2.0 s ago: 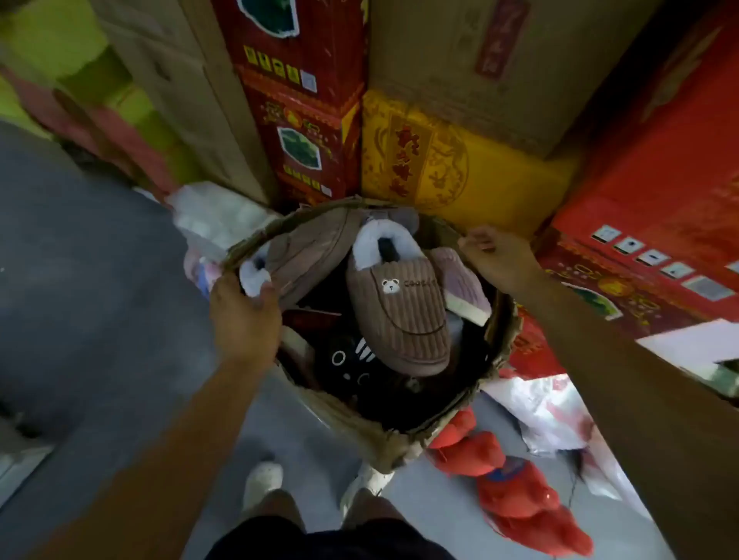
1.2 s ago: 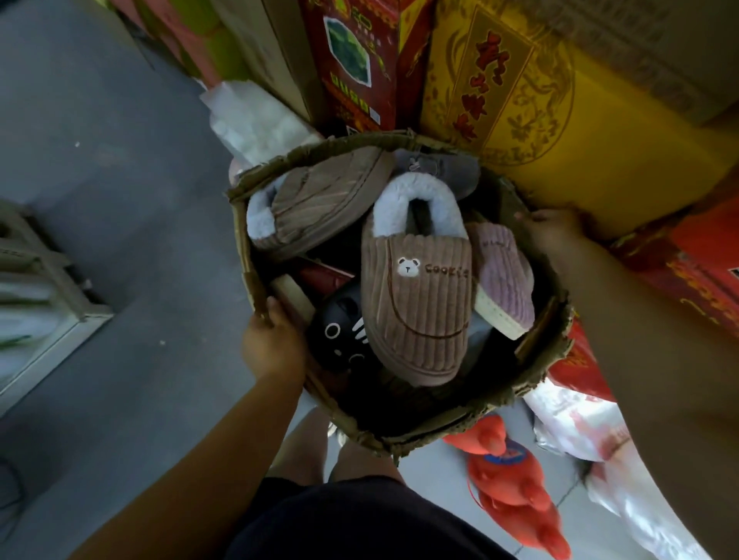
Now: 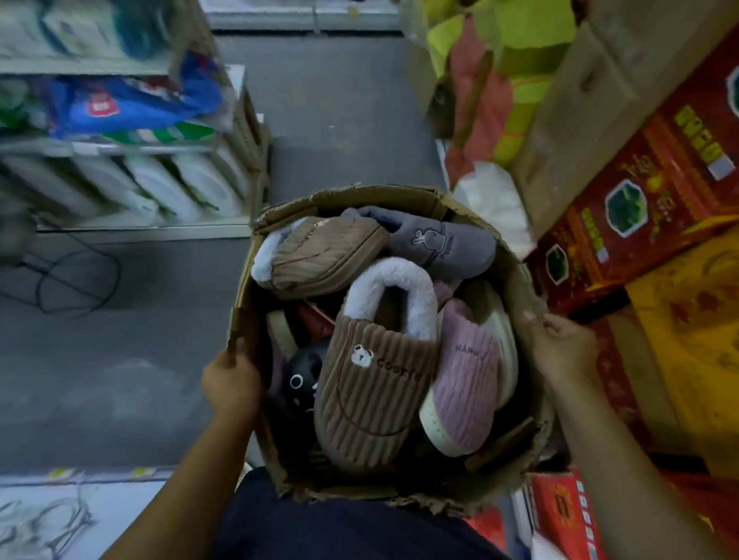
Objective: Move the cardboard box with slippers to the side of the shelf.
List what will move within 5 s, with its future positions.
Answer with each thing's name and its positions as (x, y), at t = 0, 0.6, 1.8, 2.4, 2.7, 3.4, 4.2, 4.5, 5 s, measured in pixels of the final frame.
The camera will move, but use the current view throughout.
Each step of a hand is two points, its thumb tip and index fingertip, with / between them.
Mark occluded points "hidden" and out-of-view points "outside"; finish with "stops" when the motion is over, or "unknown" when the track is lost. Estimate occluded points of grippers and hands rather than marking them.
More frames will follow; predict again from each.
worn cardboard box of plush slippers: (390, 346) (156, 291) outside outside outside outside outside outside outside
left hand: (239, 341)/(252, 358) outside outside outside outside outside outside outside outside
right hand: (529, 312)/(526, 323) (271, 222)/(281, 231) outside outside outside outside outside outside outside

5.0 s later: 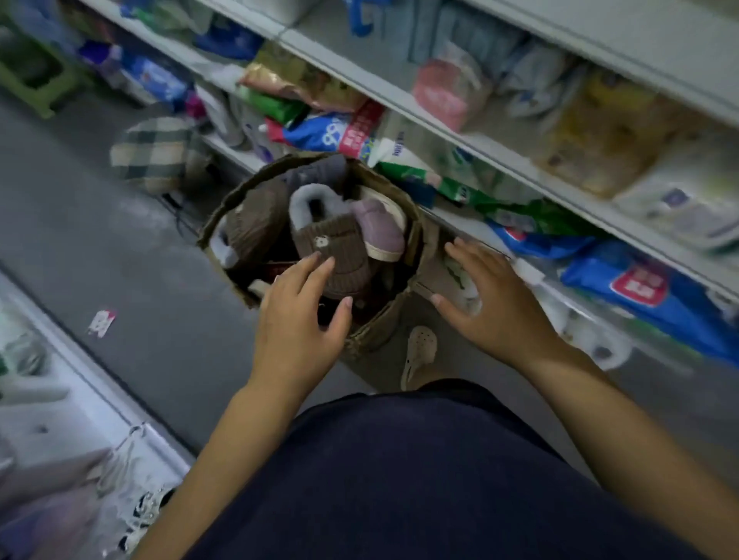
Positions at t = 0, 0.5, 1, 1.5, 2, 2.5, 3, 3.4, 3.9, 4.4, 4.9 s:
left hand: (347, 300)/(329, 261) (547, 375)/(546, 317) outside outside outside outside outside outside outside outside outside
right hand: (434, 296)/(447, 245) (631, 446)/(686, 406) outside outside outside outside outside outside outside outside outside

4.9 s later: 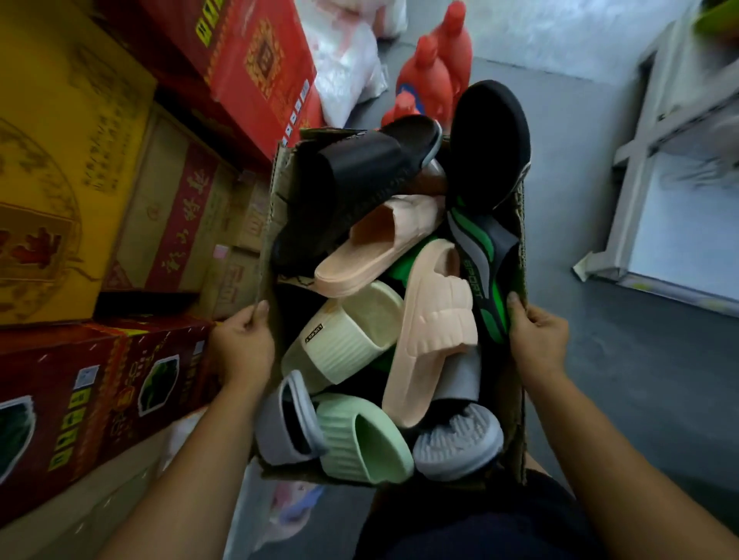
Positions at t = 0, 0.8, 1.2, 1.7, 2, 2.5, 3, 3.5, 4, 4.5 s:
rectangular cardboard box of slide slippers: (393, 300) outside outside outside outside outside outside outside outside outside
left hand: (261, 302)/(265, 310) outside outside outside outside unknown
right hand: (509, 296)/(520, 330) outside outside outside outside unknown

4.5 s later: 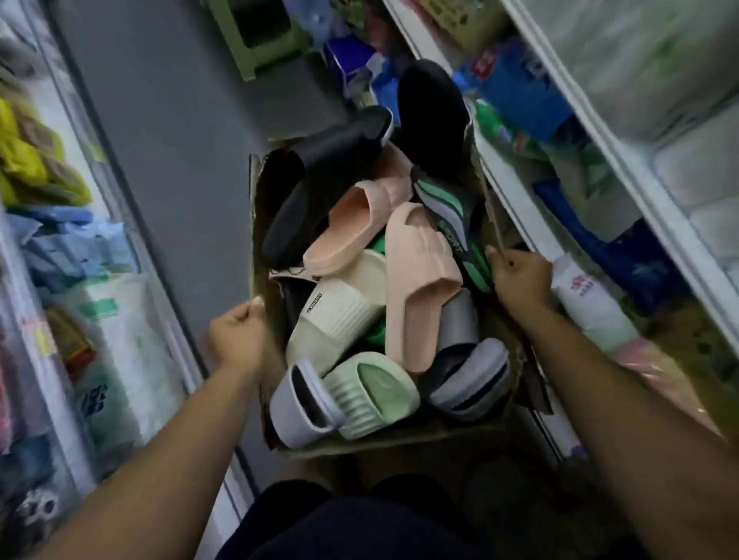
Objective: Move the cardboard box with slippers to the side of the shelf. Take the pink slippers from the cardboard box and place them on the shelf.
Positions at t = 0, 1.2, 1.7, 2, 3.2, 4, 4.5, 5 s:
rectangular cardboard box of slide slippers: (381, 283) (400, 280) (406, 283) stops
pink slide slipper: (418, 284) (418, 284) (440, 272) (442, 271) (444, 285) stops
pink slide slipper: (356, 225) (356, 225) (379, 241) (380, 277) (372, 242) (363, 236) (364, 238) (366, 243)
pink slide slipper: (393, 162) (393, 162) (393, 162) (393, 162) (393, 162) (393, 162) (374, 174) (377, 178)
black slide slipper with white lettering: (321, 179) (321, 179) (321, 179) (321, 179) (330, 183) (304, 204) (309, 230) (309, 230)
left hand: (258, 299)/(261, 300) (345, 259)/(340, 291) (375, 286)/(376, 293) (374, 336)/(363, 348) (339, 194)/(340, 171) (304, 178)/(278, 177) (356, 181)/(356, 165) (362, 176)/(364, 164)
right hand: (491, 250)/(503, 278) (489, 238)/(493, 247) (447, 260)/(445, 266) (446, 276)/(444, 284) (383, 245)/(382, 260) (380, 224)/(374, 255) (390, 227)/(380, 240) (390, 233)/(381, 251)

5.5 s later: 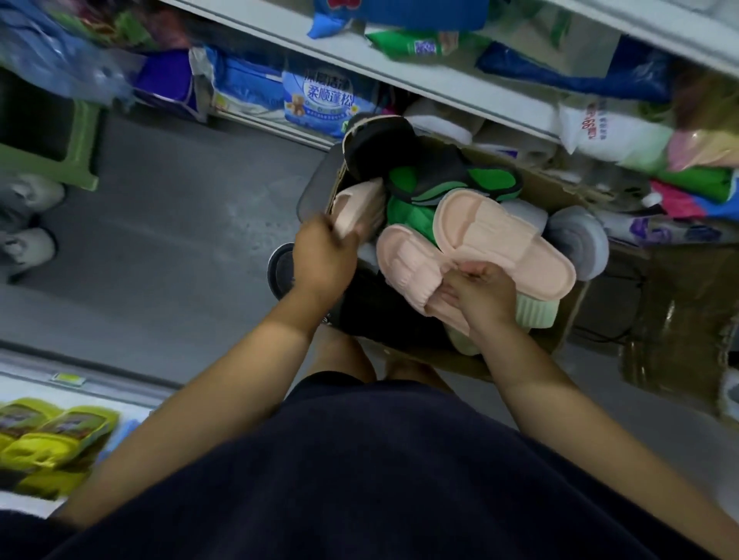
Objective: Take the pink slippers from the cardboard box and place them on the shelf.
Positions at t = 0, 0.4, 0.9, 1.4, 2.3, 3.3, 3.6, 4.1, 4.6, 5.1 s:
pink slide slipper: (503, 244) (503, 244) (503, 244) (545, 275) (436, 263) (398, 179) hidden hidden hidden hidden
pink slide slipper: (357, 210) (413, 241) (414, 274) (457, 232) (361, 205) (102, 60) hidden hidden hidden hidden
left hand: (352, 231)/(339, 236) (418, 310)/(394, 302) (393, 231)/(348, 200) (381, 196)/(384, 203) (344, 269)/(349, 258) (60, 285)/(85, 186) unknown
right hand: (441, 270)/(453, 273) (415, 255)/(394, 261) (467, 310)/(445, 301) (628, 275)/(582, 278) (454, 306)/(460, 289) (334, 364)/(527, 202) unknown

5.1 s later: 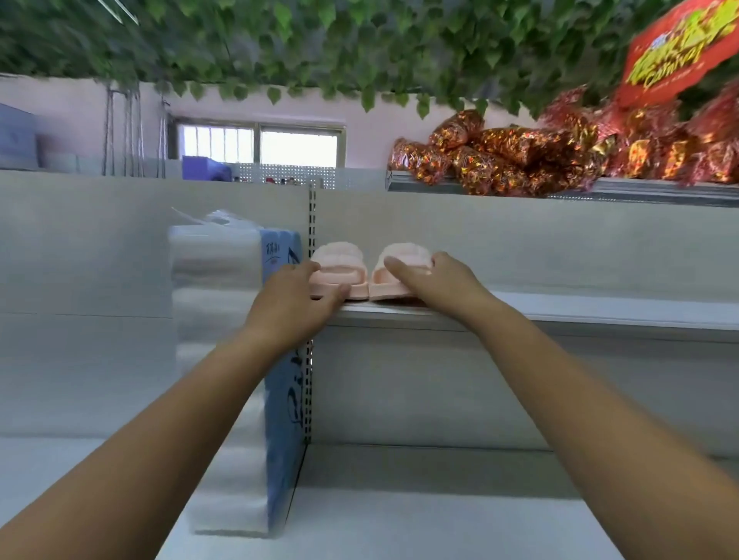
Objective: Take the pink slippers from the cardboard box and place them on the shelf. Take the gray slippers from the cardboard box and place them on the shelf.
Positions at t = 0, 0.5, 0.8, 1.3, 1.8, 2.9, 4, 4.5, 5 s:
pink slide slipper: (401, 271) (392, 270) (391, 271) (392, 284) hidden hidden hidden hidden hidden
pink slide slipper: (338, 271) (339, 267) (336, 268) (325, 279) hidden hidden hidden hidden hidden
left hand: (348, 283)/(319, 268) (340, 279)/(316, 288) (333, 275)/(318, 282) (405, 397)/(391, 360) outside outside outside outside outside
right hand: (391, 257)/(419, 262) (385, 265)/(409, 278) (389, 259)/(415, 272) (458, 413)/(473, 358) outside outside outside outside outside

